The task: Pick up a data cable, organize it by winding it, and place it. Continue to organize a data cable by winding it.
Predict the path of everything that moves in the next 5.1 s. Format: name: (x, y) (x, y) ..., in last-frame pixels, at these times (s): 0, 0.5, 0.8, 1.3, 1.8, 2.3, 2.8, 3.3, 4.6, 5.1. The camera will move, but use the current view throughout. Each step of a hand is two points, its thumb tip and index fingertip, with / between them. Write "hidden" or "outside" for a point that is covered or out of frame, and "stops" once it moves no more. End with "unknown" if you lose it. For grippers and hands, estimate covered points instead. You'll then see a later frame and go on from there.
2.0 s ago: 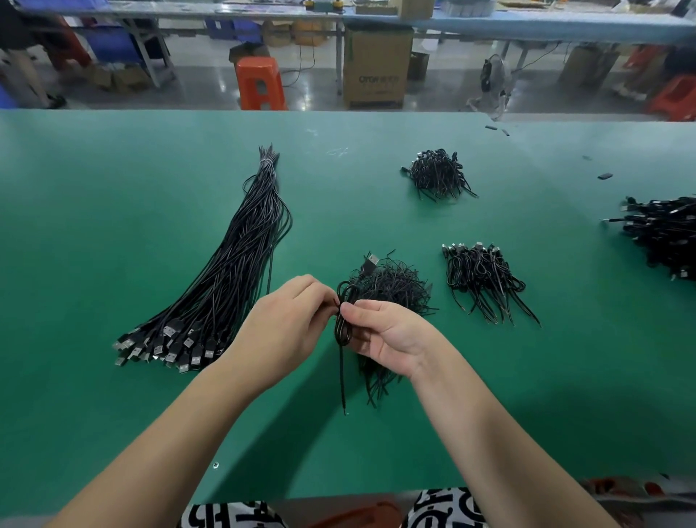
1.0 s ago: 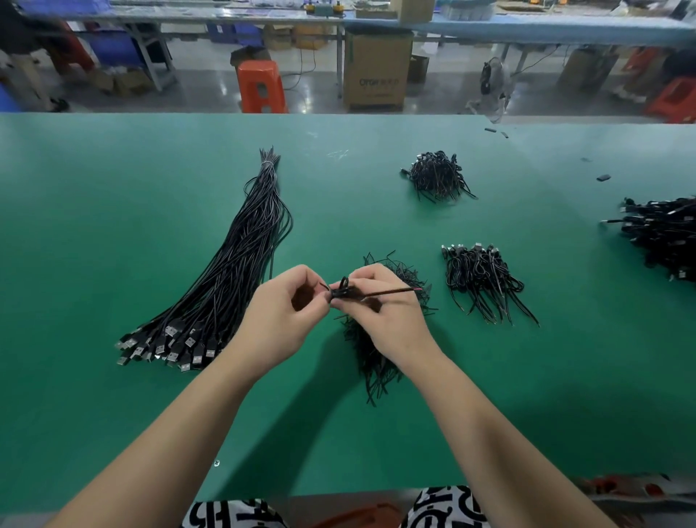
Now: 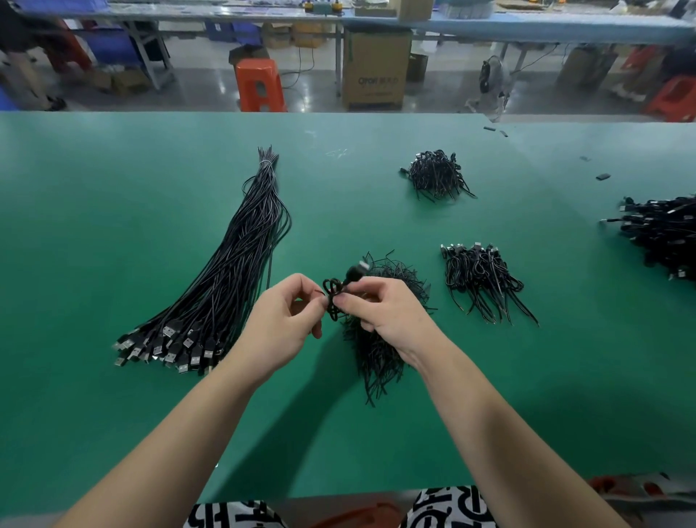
black USB data cable: (334, 298) (344, 312) (340, 305) (350, 325) (337, 303) (342, 316) (344, 312) (367, 291) (461, 267) hidden
left hand: (324, 297)/(321, 305) (323, 307)/(323, 312) (320, 299)/(316, 307) (322, 316)/(326, 319) (326, 304)/(322, 311) (312, 311)/(326, 313) (343, 306)/(316, 288) (318, 284)/(309, 281) (293, 313)/(282, 300) (279, 326)/(279, 309)
right hand: (331, 298)/(333, 297) (335, 295)/(338, 311) (336, 308)/(326, 293) (337, 303)/(336, 303) (336, 299)/(334, 299) (337, 299)/(328, 326) (344, 308)/(330, 318) (363, 296)/(365, 290) (436, 222)/(441, 230) (299, 330)/(297, 328)

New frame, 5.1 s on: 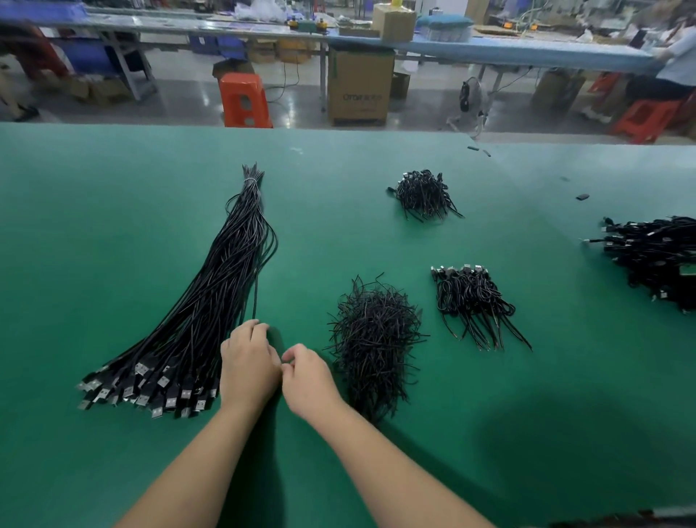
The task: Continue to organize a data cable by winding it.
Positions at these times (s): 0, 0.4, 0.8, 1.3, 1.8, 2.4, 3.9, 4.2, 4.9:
black USB data cable: (256, 296) (260, 299) (264, 311) (286, 329) (269, 352) (264, 321) (276, 333) (277, 334) (290, 349)
left hand: (264, 357)/(264, 339) (255, 349)/(259, 324) (261, 345)/(278, 350) (304, 361)/(295, 387) (264, 334)/(286, 334) (264, 318)/(290, 311) (276, 329)/(300, 326) (266, 315)/(301, 315) (286, 372)/(293, 403)
right hand: (286, 364)/(283, 360) (293, 367)/(286, 358) (296, 374)/(280, 339) (286, 385)/(287, 356) (268, 378)/(282, 423) (269, 337)/(262, 358) (288, 328)/(287, 358) (288, 331)/(289, 364) (288, 343)/(292, 369)

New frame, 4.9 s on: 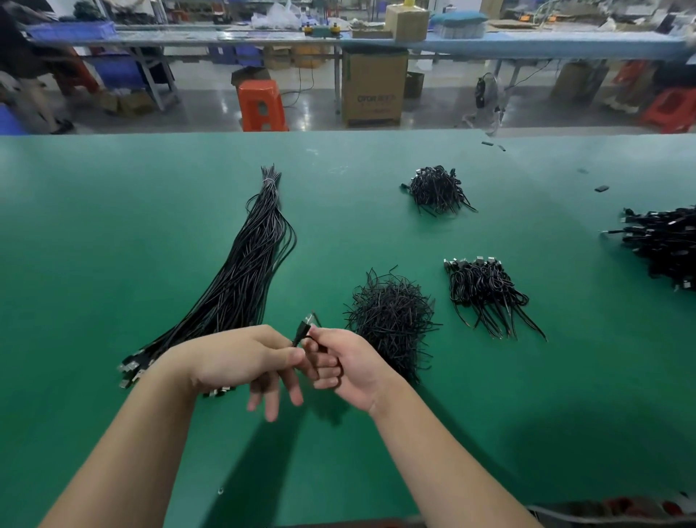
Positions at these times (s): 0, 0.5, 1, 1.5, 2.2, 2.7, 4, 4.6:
black USB data cable: (308, 330) (274, 301) (298, 326) (296, 296) (286, 300) (316, 324) (327, 296) (328, 287)
left hand: (304, 350)/(311, 378) (259, 274)/(284, 273) (304, 325)/(317, 354) (293, 288)/(312, 285) (296, 272)/(319, 281) (329, 296)/(343, 320) (348, 301)/(326, 314) (344, 291)/(341, 303)
right hand: (306, 325)/(310, 347) (304, 317)/(306, 341) (321, 303)/(325, 329) (311, 297)/(313, 324) (308, 342)/(299, 342) (309, 351)/(328, 339) (337, 313)/(334, 319) (338, 302)/(324, 309)

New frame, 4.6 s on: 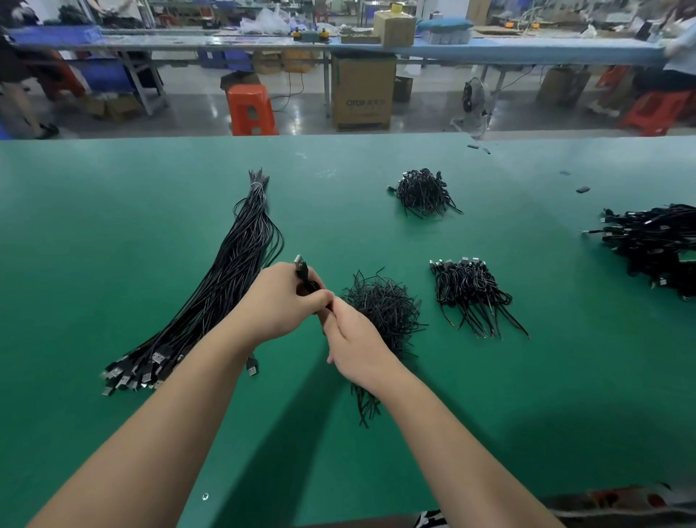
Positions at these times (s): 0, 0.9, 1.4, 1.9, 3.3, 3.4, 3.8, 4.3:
black USB data cable: (311, 290) (374, 287) (372, 290) (342, 298) (331, 306) (327, 309) (321, 324) (324, 327)
black twist tie: hidden (336, 333) (328, 335) (318, 293) (339, 295) (336, 299) (326, 315) (324, 326)
left hand: (328, 293)/(324, 306) (331, 334)/(330, 332) (318, 343)/(322, 342) (301, 308)/(307, 312) (330, 293)/(333, 301) (327, 298)/(332, 305) (329, 307)/(316, 320) (321, 313)/(325, 319)
right hand: (321, 304)/(308, 312) (375, 291)/(369, 314) (375, 295)/(370, 321) (343, 306)/(341, 328) (333, 308)/(348, 333) (331, 313)/(348, 332) (325, 327)/(337, 333) (334, 336)/(346, 345)

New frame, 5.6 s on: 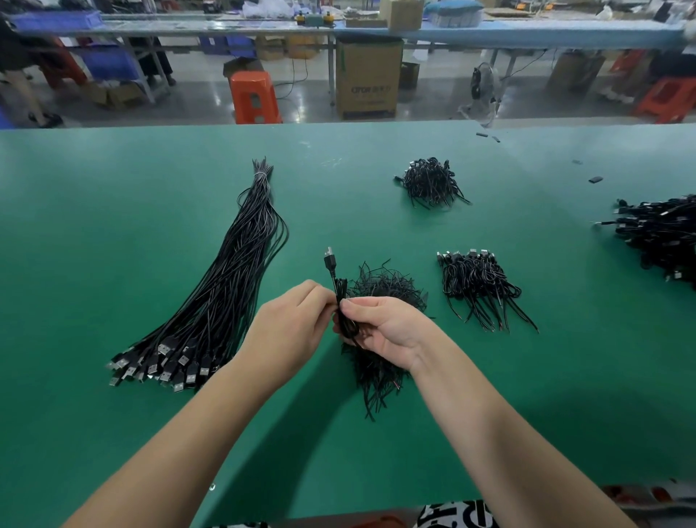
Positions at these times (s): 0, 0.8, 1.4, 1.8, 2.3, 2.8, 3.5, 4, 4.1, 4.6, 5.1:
black USB data cable: (346, 312) (334, 300) (334, 306) (337, 303) (345, 306) (339, 295) (333, 303) (341, 318) (335, 319) (339, 315) (341, 316)
black twist tie: (338, 306) (328, 298) (322, 298) (331, 298) (334, 295) (330, 298) (318, 291) (335, 306) (331, 308) (335, 306) (338, 315)
left hand: (330, 304)/(329, 304) (324, 301)/(315, 310) (318, 301)/(314, 308) (324, 302)/(323, 303) (328, 297)/(327, 296) (321, 299)/(321, 306) (313, 295)/(315, 304) (309, 316)/(322, 322) (310, 312)/(319, 318) (323, 305)/(327, 307) (331, 309)/(303, 293)
right hand: (337, 309)/(329, 312) (335, 296)/(328, 305) (337, 306)/(321, 295) (334, 287)/(328, 298) (337, 284)/(340, 289) (333, 309)/(328, 296) (329, 313)/(319, 293) (334, 291)/(326, 323) (333, 288)/(321, 319) (334, 301)/(321, 318) (339, 308)/(320, 313)

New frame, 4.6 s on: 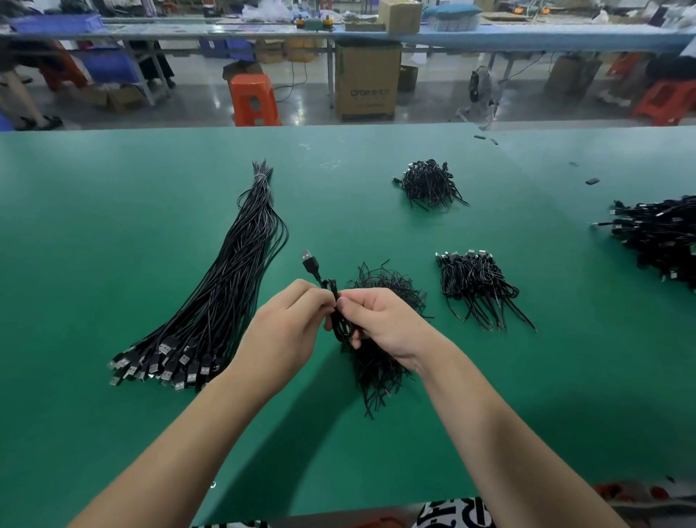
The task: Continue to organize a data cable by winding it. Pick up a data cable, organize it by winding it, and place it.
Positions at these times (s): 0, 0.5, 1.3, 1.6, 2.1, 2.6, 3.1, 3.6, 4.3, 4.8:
black USB data cable: (338, 314) (340, 314) (459, 261) (463, 267) (468, 275) hidden hidden hidden hidden hidden
black USB data cable: hidden hidden (260, 281) (260, 281) (260, 281) (260, 281) (275, 283) (274, 285) (284, 282) (279, 267)
left hand: (323, 303)/(327, 306) (331, 307)/(303, 292) (275, 332)/(266, 316) (273, 335)/(266, 318) (275, 332)/(267, 318) (275, 333)/(267, 318) (250, 329)/(258, 302) (256, 319)/(264, 310) (264, 333)/(271, 314) (267, 330)/(271, 317)
right hand: (334, 300)/(321, 317) (339, 307)/(320, 312) (453, 253)/(462, 263) (458, 262)/(471, 269) (459, 265)/(480, 260) (391, 227)/(396, 232) (281, 344)/(271, 324) (272, 351)/(268, 332) (304, 322)/(283, 322) (288, 293)/(281, 295)

